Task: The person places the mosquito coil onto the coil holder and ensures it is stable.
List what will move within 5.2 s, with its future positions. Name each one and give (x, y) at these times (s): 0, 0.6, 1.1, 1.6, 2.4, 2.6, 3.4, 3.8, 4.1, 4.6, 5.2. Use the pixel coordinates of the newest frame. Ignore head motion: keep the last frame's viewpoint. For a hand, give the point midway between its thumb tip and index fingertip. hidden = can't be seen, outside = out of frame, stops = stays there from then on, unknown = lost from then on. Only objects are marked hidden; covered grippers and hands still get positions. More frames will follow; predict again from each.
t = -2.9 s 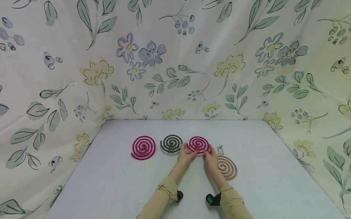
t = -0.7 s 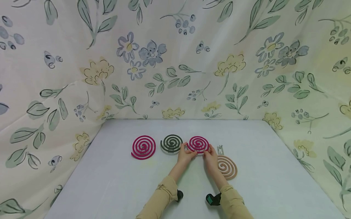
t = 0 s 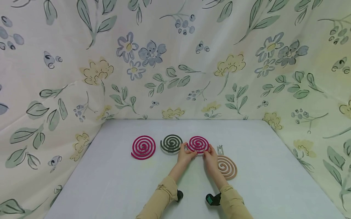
right hand: (207, 149) (208, 148) (208, 149) (207, 149) (207, 147) (207, 147) (208, 149) (208, 149) (208, 149) (206, 152) (204, 159)

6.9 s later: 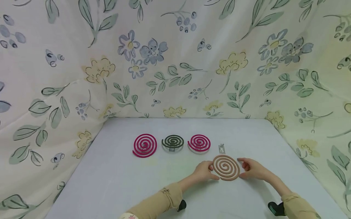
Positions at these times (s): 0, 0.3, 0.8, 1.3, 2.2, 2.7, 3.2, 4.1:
tan mosquito coil: (226, 167) (226, 167) (225, 167) (223, 161) (227, 143) (227, 141) (226, 143) (223, 144)
left hand: (217, 174) (216, 171) (218, 170) (215, 163) (219, 147) (219, 146) (219, 148) (218, 149)
right hand: (239, 170) (238, 171) (237, 171) (235, 166) (240, 148) (238, 148) (236, 150) (235, 150)

